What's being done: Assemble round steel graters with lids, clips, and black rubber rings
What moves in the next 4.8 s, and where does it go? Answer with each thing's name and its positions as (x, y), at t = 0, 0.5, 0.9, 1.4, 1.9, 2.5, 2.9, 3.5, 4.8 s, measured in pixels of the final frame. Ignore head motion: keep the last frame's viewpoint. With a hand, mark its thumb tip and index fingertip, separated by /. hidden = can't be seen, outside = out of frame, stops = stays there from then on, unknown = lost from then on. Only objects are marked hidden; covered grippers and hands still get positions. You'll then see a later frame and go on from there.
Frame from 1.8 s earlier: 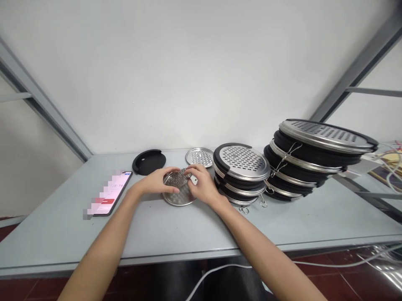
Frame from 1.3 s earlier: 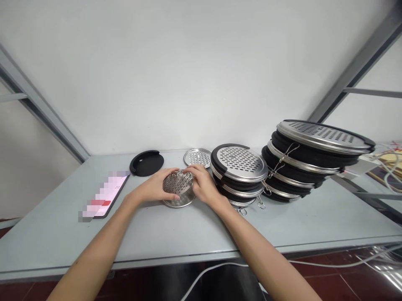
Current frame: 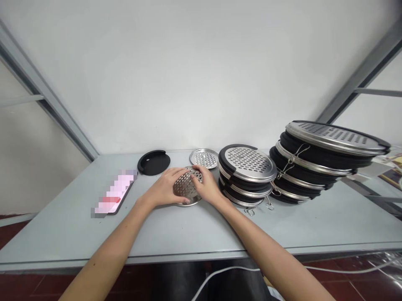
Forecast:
perforated steel inner disc: (187, 184) (187, 185) (186, 187) (184, 187) (183, 185) (183, 185) (184, 184) (186, 184) (184, 191)
left hand: (189, 203)/(191, 171) (181, 193)/(177, 171) (180, 193)/(177, 174) (178, 189)/(176, 173) (175, 202)/(177, 170) (178, 203)/(181, 173) (177, 204)/(179, 173) (176, 184)/(176, 173) (186, 192)/(185, 178)
right hand: (193, 175)/(191, 167) (194, 178)/(193, 171) (193, 179)/(193, 175) (191, 181)/(192, 176) (191, 182)/(192, 176) (192, 177)/(191, 178) (198, 170)/(193, 167) (195, 176)/(194, 173) (192, 181)/(189, 178)

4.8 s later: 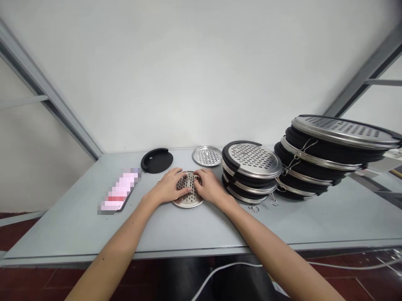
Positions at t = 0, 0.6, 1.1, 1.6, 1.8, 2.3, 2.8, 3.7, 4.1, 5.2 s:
left hand: (190, 190)/(189, 176) (190, 189)/(187, 179) (189, 189)/(188, 181) (185, 213)/(189, 173) stops
right hand: (195, 179)/(193, 176) (192, 180)/(192, 176) (191, 181)/(191, 176) (192, 179)/(191, 175) (192, 176)/(191, 175) (190, 179)/(191, 176) (191, 180)/(190, 177) (191, 180)/(193, 167) (190, 181)/(192, 169) (191, 184)/(191, 174)

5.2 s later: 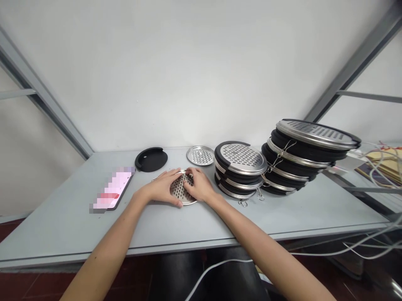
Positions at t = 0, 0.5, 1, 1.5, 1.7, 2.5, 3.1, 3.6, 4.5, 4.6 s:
perforated steel grater lid: (200, 156) (200, 156) (200, 156) (200, 156) (200, 156) (200, 156) (198, 158) (181, 159) (180, 170) (181, 171)
right hand: (185, 181)/(185, 172) (186, 177)/(186, 173) (186, 177)/(184, 173) (186, 178)/(183, 174) (186, 177)/(184, 174) (190, 169)/(191, 169) (192, 171)/(189, 169) (194, 170)/(183, 171) (196, 162)/(193, 156) (197, 162)/(194, 157)

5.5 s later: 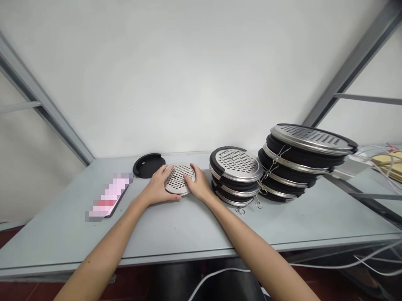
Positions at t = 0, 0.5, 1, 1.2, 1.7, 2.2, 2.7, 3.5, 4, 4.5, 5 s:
perforated steel grater lid: (180, 179) (181, 181) (181, 182) (181, 181) (181, 181) (181, 181) (180, 181) (179, 178) (176, 170) hidden hidden
left hand: (180, 198)/(174, 165) (180, 199)/(176, 169) (180, 200)/(176, 172) (181, 201)/(177, 172) (180, 201)/(177, 172) (180, 201)/(176, 172) (180, 200)/(175, 172) (180, 194)/(178, 177) (168, 173)/(169, 168) (167, 169)/(169, 170) (165, 166)/(168, 163)

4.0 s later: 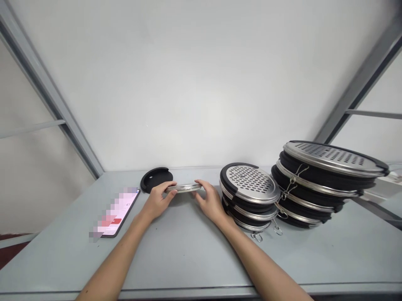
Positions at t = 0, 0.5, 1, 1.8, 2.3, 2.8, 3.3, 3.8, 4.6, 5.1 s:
round steel base tray: (185, 190) (183, 188) (185, 186) (182, 181) (185, 185) (186, 196) hidden hidden hidden hidden
perforated steel grater lid: (185, 186) hidden hidden hidden (185, 180) (187, 190) (186, 193) (189, 195) (192, 195) (196, 196)
left hand: (176, 189)/(177, 184) (176, 185)/(177, 186) (174, 181)/(176, 178) (168, 175)/(172, 174) (173, 184)/(169, 171) (186, 204)/(184, 186) (184, 212)/(183, 189) (185, 203)/(183, 187) (183, 202)/(184, 191) (173, 186)/(174, 183)
right hand: (194, 192)/(194, 181) (193, 189)/(197, 179) (196, 185)/(196, 179) (192, 188)/(189, 184) (198, 192)/(191, 182) (192, 203)/(186, 191) (194, 202)/(189, 186) (191, 198)/(194, 186) (201, 195)/(197, 186) (189, 201)/(191, 191)

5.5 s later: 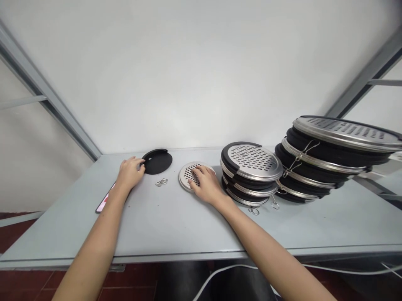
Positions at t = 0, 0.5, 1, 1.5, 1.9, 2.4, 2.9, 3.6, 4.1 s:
round black holder with raised rim: (156, 161) (158, 161) (164, 160) (169, 161) (171, 162) (173, 170) (173, 170) (182, 177) (182, 178)
left hand: (142, 165)/(145, 161) (146, 172)/(152, 165) (157, 172)/(158, 165) (166, 175)/(165, 167) (167, 180)/(167, 168) (167, 172)/(167, 165) (165, 174)/(167, 166) (173, 181)/(172, 167) (175, 192)/(174, 168)
right hand: (190, 179)/(190, 172) (184, 192)/(189, 173) (184, 192)/(188, 172) (185, 192)/(188, 174) (187, 181)/(190, 170) (184, 190)/(184, 179) (193, 177)/(196, 168) (189, 179)/(190, 170) (190, 181)/(189, 170)

